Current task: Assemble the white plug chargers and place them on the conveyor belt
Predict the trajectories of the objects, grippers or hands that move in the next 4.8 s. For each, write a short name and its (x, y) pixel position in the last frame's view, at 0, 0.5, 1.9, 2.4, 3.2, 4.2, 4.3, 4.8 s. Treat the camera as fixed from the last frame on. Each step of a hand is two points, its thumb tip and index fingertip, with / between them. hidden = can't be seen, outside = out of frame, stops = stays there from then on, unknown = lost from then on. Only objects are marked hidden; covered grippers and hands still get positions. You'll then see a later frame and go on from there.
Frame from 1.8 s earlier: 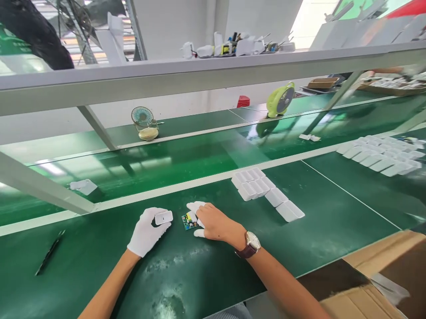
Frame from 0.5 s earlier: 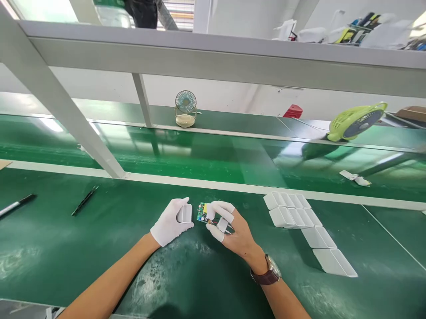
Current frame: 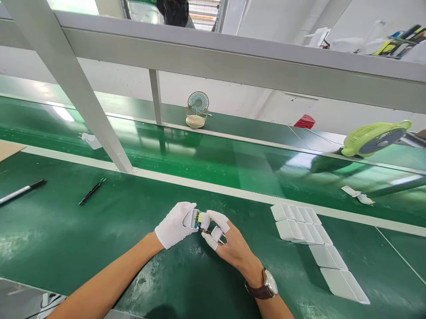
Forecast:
circuit board with white plug cap: (202, 221) (202, 221) (200, 220) (201, 220) (200, 219) (191, 212) stops
left hand: (195, 224)/(195, 204) (196, 225)/(197, 208) (197, 223)/(198, 209) (197, 224)/(199, 210) (197, 223)/(198, 207) (192, 215)/(195, 212) (193, 220)/(195, 209) (189, 226)/(189, 195)
right hand: (207, 231)/(206, 211) (207, 231)/(204, 210) (207, 230)/(203, 209) (207, 231)/(204, 211) (206, 231)/(204, 209) (198, 231)/(191, 222) (198, 229)/(190, 221) (198, 227)/(189, 217)

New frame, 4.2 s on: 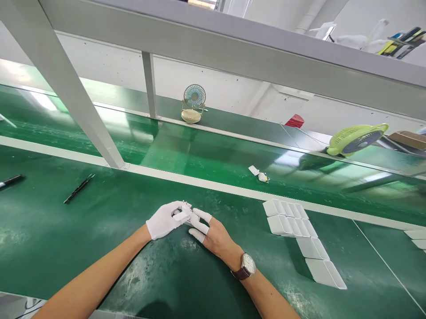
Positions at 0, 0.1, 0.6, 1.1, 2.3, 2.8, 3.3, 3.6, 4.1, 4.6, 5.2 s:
white charger casing: (182, 216) (182, 217) (194, 219) (198, 218) (196, 216) (200, 218) (208, 234) (205, 233) (197, 221) (151, 148) (141, 149)
circuit board with white plug cap: (187, 210) (187, 211) (192, 211) (197, 211) (195, 208) (203, 213) (219, 230) (206, 225) (205, 219) (153, 141) (78, 129)
circuit board with white plug cap: (264, 177) (264, 177) (264, 177) (264, 177) (264, 177) (264, 177) (264, 177) (264, 177) (264, 177) (264, 177) (206, 169)
left hand: (188, 213)/(191, 209) (188, 218)/(191, 207) (184, 224)/(185, 192) (182, 211)/(186, 209) (181, 211)/(182, 212) (178, 212)/(179, 196) (196, 225)/(198, 206) (197, 230)/(197, 206) (190, 218)/(190, 210) (151, 151)/(146, 150) (179, 176)/(181, 164)
right hand: (193, 229)/(186, 219) (193, 227)/(185, 218) (193, 224)/(184, 215) (192, 225)/(190, 212) (193, 225)/(188, 216) (196, 220)/(188, 215) (204, 214)/(197, 215) (202, 213)/(195, 216) (197, 223)/(192, 215) (200, 222)/(194, 213) (205, 218)/(201, 207)

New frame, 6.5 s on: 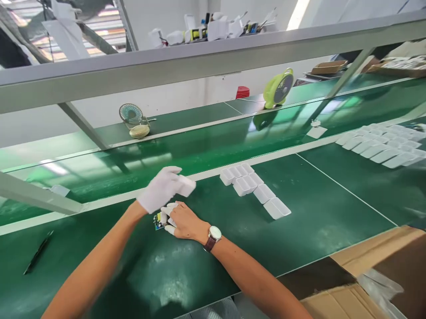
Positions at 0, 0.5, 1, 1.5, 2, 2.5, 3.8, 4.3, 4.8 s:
white charger casing: (186, 186) (142, 222) (155, 223) (154, 228) (157, 230) (155, 230) (148, 224) (156, 222) (156, 224)
circuit board with white plug cap: (160, 221) (86, 230) (61, 223) (103, 218) (101, 219) (100, 219) (79, 225) (71, 224) (72, 221)
left hand: (179, 179)/(181, 181) (142, 227)/(135, 204) (154, 232)/(150, 208) (153, 231)/(150, 210) (152, 232)/(152, 215) (153, 231)/(152, 214) (146, 226)/(149, 211) (146, 230)/(138, 208) (136, 224)/(132, 227)
right hand: (166, 226)/(163, 216) (170, 215)/(160, 205) (159, 217)/(153, 201) (161, 228)/(144, 216) (158, 229)/(142, 218) (158, 229)/(142, 218) (157, 227)/(144, 222) (155, 228)/(143, 223) (154, 227)/(146, 216)

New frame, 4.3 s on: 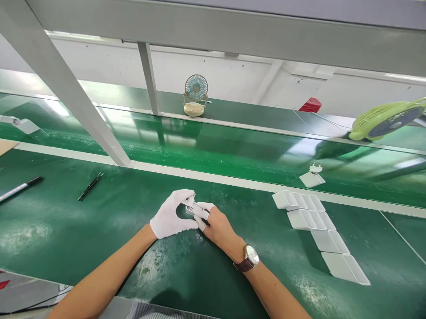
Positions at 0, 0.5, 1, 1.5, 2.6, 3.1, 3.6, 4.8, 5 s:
white charger casing: (196, 211) (195, 213) (197, 210) (194, 207) (188, 210) (168, 166) (149, 150) hidden hidden
circuit board with white plug cap: (190, 207) (187, 205) (193, 202) (187, 209) (188, 202) (161, 162) (145, 145) hidden hidden
left hand: (192, 217)/(191, 192) (183, 206)/(180, 208) (185, 213)/(180, 186) (197, 217)/(193, 195) (193, 214)/(193, 201) (177, 169)/(171, 170) (168, 152)/(163, 150) (304, 241)/(308, 234) (292, 236)/(297, 231)
right hand: (197, 218)/(188, 208) (197, 216)/(192, 202) (201, 214)/(192, 205) (202, 208)/(192, 208) (200, 218)/(193, 209) (207, 218)/(200, 206) (203, 221)/(195, 215) unknown

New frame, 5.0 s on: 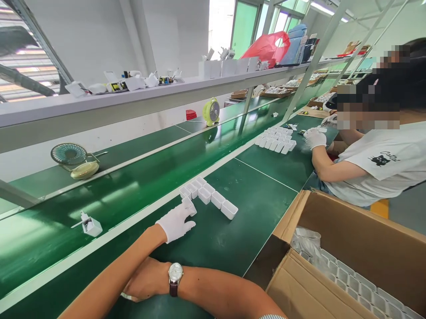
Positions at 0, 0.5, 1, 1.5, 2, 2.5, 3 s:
white charger casing: (189, 207) (111, 243) (100, 268) (81, 270) outside outside (82, 283)
left hand: (192, 222)/(196, 214) (114, 253)/(119, 245) (77, 277)/(77, 267) (85, 270)/(79, 252) outside unknown

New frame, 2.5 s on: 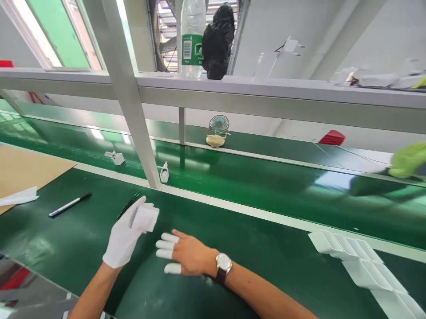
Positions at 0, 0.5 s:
white charger casing: (188, 213) (213, 224)
right hand: (170, 267)/(162, 250) (277, 250)/(279, 237)

